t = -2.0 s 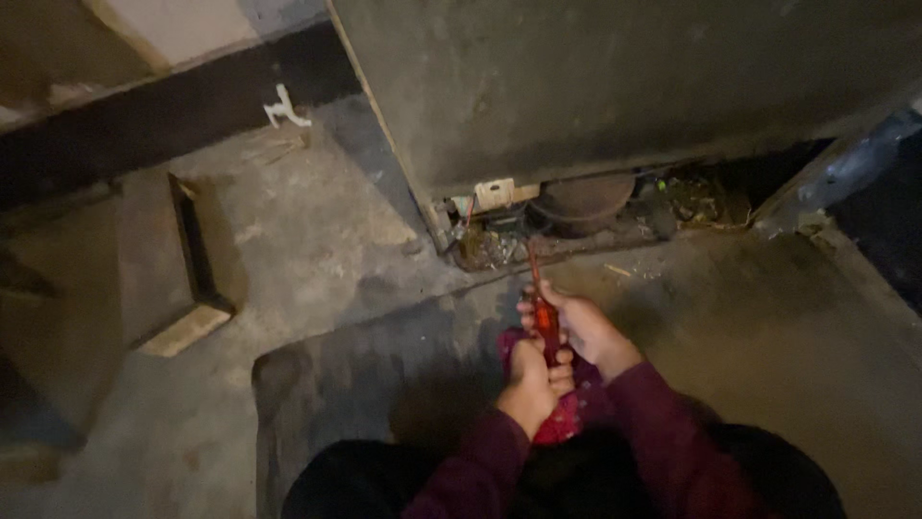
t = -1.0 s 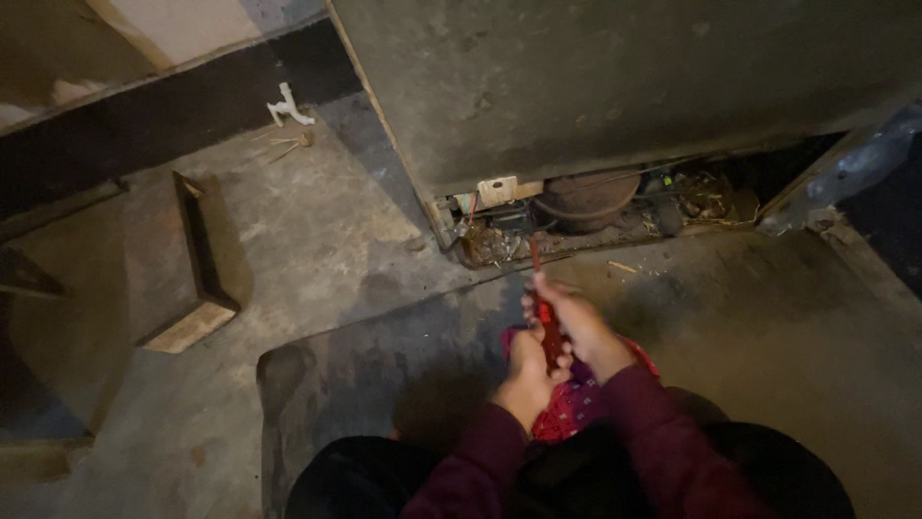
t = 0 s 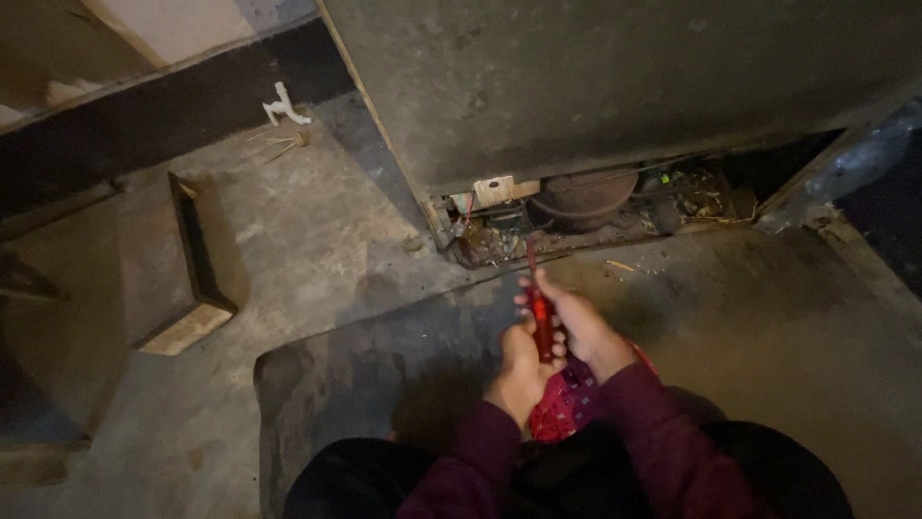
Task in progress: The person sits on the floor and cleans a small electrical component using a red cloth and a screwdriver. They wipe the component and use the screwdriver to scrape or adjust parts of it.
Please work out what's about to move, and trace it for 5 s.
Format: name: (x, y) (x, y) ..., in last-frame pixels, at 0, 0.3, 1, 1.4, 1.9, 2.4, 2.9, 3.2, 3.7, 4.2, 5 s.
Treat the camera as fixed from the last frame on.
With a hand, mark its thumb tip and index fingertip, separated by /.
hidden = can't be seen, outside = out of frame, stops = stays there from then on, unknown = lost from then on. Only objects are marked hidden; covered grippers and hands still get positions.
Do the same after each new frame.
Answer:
right hand: (540, 279)/(521, 291) (521, 287)/(528, 288) (548, 270)/(524, 287) (540, 271)/(525, 288) (533, 276)/(528, 300) (537, 275)/(532, 302) (543, 274)/(523, 291) (537, 278)/(523, 295) (541, 274)/(526, 296) (539, 272)/(521, 293) (530, 285)/(530, 303)

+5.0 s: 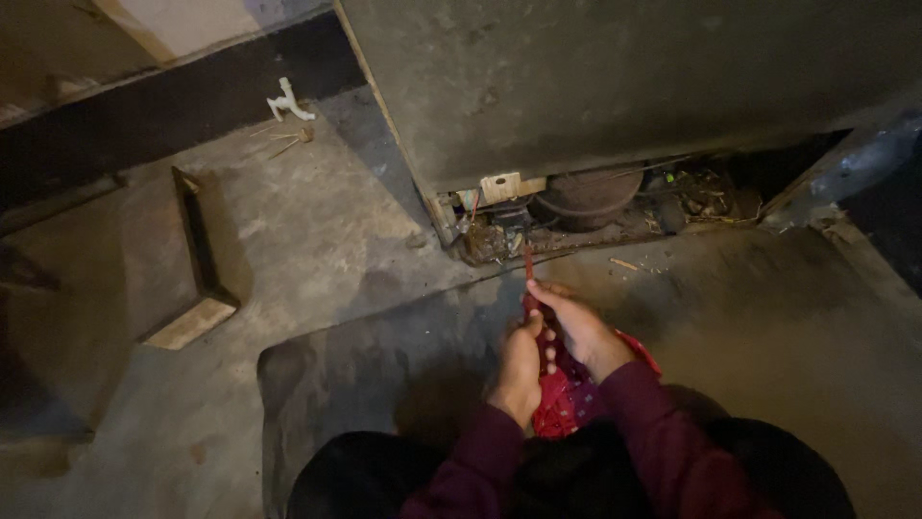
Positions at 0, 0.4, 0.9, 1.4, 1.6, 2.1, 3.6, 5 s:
red-handled screwdriver: (534, 310) (546, 339) (563, 381) (549, 393) (540, 394) (541, 393) (533, 307) (533, 307)
left hand: (535, 312)/(543, 320) (546, 372)/(555, 380) (557, 420)/(558, 428) (546, 411)/(555, 422) (551, 407)/(543, 407) (550, 413)/(543, 414) (541, 352)/(530, 323) (541, 355)/(530, 320)
right hand: (531, 281)/(531, 300) (550, 294)/(539, 306) (587, 282)/(570, 288) (608, 284)/(596, 289) (509, 306)/(508, 305) (499, 305)/(507, 290) (532, 286)/(523, 264) (532, 281)/(521, 263)

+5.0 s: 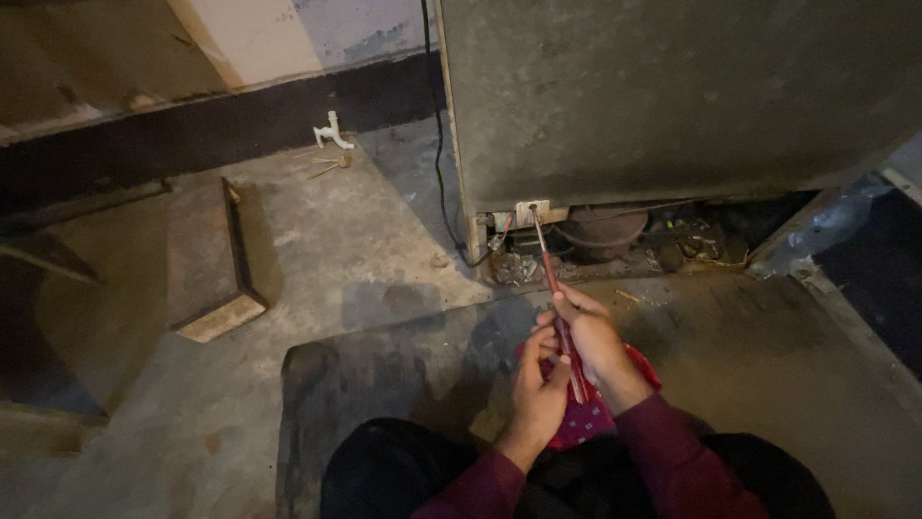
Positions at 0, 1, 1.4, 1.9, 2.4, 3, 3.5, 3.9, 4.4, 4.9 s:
red-handled screwdriver: (560, 317) (558, 317) (561, 313) (567, 310) (563, 308) (569, 310) (571, 317) (579, 312) (573, 312) (564, 314)
left hand: (567, 359)/(558, 328) (549, 340)/(543, 331) (566, 311)/(571, 320) (556, 288)/(578, 304) (548, 286)/(570, 301) (553, 276)/(566, 291) (568, 290)/(576, 281) (568, 303)/(573, 300) (581, 317)/(581, 308) (580, 314)/(576, 310)
right hand: (561, 294)/(549, 281) (561, 340)/(543, 359) (560, 361)/(578, 362) (591, 336)/(576, 355) (564, 341)/(562, 344) (594, 327)/(569, 348) (596, 346)/(576, 366) (590, 344)/(589, 360) (584, 340)/(582, 337) (569, 344)/(578, 334)

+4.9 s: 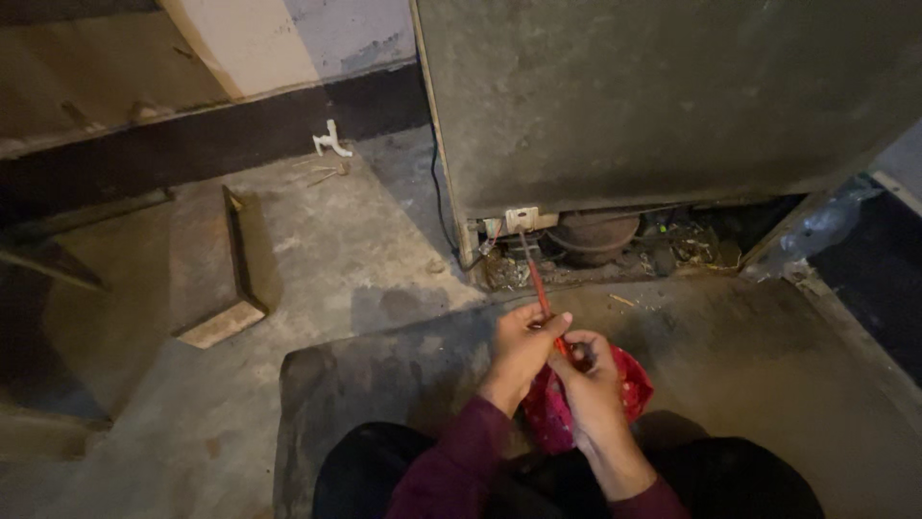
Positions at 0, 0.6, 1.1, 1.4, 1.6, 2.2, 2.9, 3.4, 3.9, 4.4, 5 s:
left hand: (566, 318)/(562, 315) (565, 325)/(563, 312) (564, 324)/(557, 307) (565, 325)/(561, 311) (565, 324)/(559, 307) (562, 322)/(555, 305) (552, 317)/(549, 302) (554, 313)/(549, 301) (558, 312)/(549, 298) (555, 312)/(555, 302) (552, 301)/(553, 292)
right hand: (555, 348)/(564, 338) (570, 348)/(553, 360) (570, 347)/(555, 361) (570, 346)/(555, 359) (570, 346)/(555, 357) (568, 347)/(554, 356) (570, 339)/(557, 345) stops

